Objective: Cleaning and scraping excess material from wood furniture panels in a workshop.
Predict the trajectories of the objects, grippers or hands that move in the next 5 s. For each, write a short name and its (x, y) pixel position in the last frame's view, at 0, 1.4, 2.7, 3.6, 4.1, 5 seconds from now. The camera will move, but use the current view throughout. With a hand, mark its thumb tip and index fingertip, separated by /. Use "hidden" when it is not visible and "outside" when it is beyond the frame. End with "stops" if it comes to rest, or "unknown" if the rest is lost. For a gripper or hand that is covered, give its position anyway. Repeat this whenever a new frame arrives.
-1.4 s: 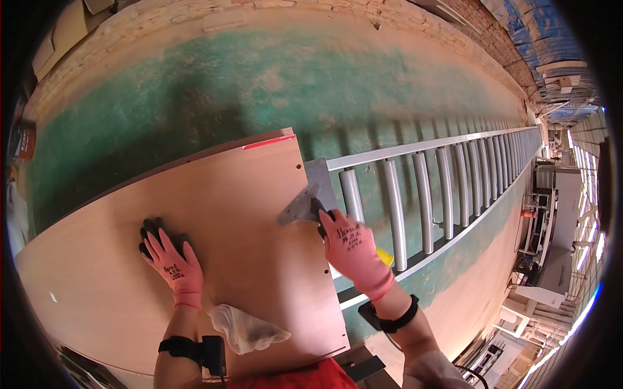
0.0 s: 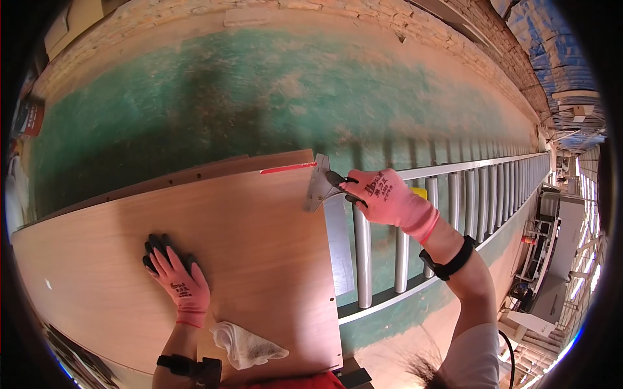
metal scraper with yellow handle: (352, 187) (351, 184) (403, 317) (423, 330) (384, 309) (353, 194)
thin red tape strip: (288, 168) (284, 169) (360, 311) hidden hidden hidden
right hand: (359, 199)/(345, 185) (324, 163)/(338, 173) (379, 319)/(394, 302) (417, 326)/(416, 315) (373, 313)/(376, 287) (338, 197)/(345, 168)

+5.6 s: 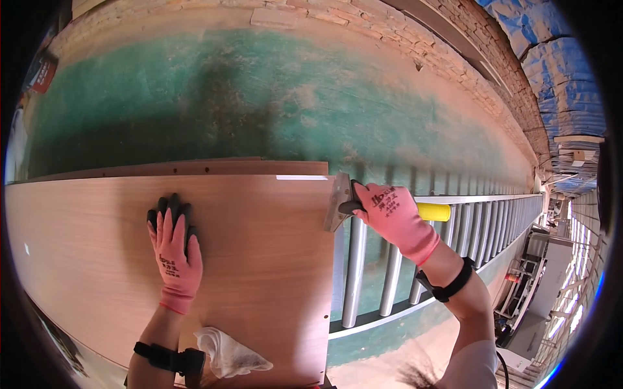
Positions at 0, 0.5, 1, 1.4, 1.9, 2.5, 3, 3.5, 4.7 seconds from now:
right hand: (352, 211)/(360, 192) (351, 209)/(357, 191) (355, 211)/(357, 189) (351, 210)/(357, 189) (355, 214)/(359, 193) (351, 214)/(353, 191) (352, 210)/(356, 191) (351, 207)/(352, 187) (350, 198)/(360, 188)

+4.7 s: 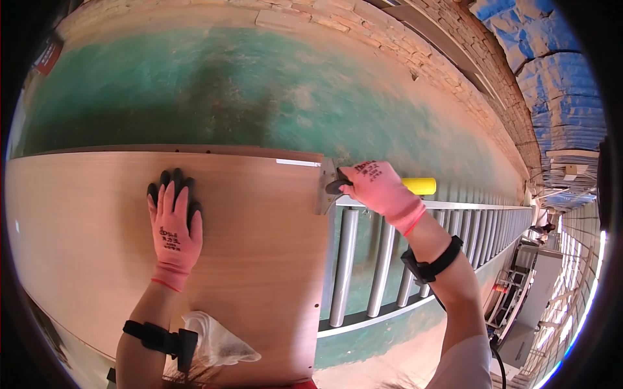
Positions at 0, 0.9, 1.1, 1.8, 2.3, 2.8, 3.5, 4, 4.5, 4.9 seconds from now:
metal scraper with yellow handle: (360, 187) (354, 186) (353, 184) (345, 188) (355, 191) (348, 190) (357, 198) (352, 191) stops
left hand: (193, 214)/(183, 189) (302, 186)/(304, 161) (307, 187)/(306, 164) (302, 190)/(306, 167) (302, 186)/(302, 162) (304, 189)/(305, 168) (299, 185)/(298, 165) (300, 186)/(300, 167) stops
right hand: (341, 189)/(351, 180) (335, 190)/(347, 181) (336, 192)/(347, 183) (331, 195)/(334, 175) (336, 197)/(344, 181) (329, 198)/(338, 182) (336, 206)/(346, 191) (333, 198)/(346, 186) (335, 200)/(347, 192) (330, 198)/(342, 189)

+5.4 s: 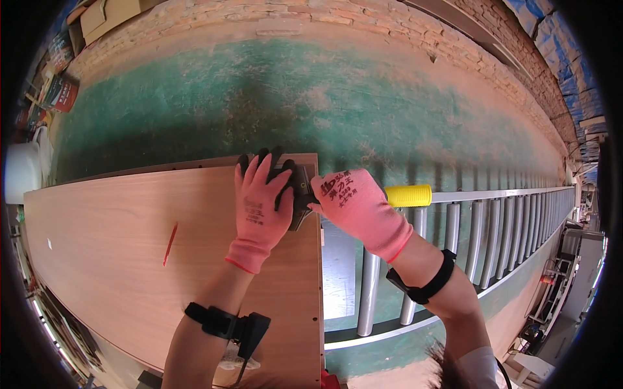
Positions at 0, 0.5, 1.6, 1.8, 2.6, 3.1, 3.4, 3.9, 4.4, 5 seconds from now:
metal scraper with yellow handle: (341, 197) (342, 204) (338, 196) (335, 198) (368, 256) (312, 280) (305, 280) (306, 280) (300, 280) (298, 280)
thin white tape strip: hidden (287, 166) hidden hidden hidden (274, 166) (277, 165) (271, 166) (266, 166) (253, 166)
left hand: (285, 190)/(286, 172) (280, 189)/(277, 170) (284, 192)/(283, 174) (281, 193)/(281, 176) (291, 168)/(269, 156) (263, 167)/(260, 164) (263, 166)/(256, 158) (261, 165)/(256, 160) (252, 168)/(253, 165) (237, 164)/(233, 144)
right hand: (312, 207)/(328, 191) (313, 214)/(328, 197) (310, 204)/(327, 187) (311, 208)/(325, 191) (357, 261)/(368, 242) (307, 286)/(310, 252) (300, 285)/(307, 256) (300, 287)/(307, 256) (290, 290)/(301, 259) (292, 291)/(302, 259)

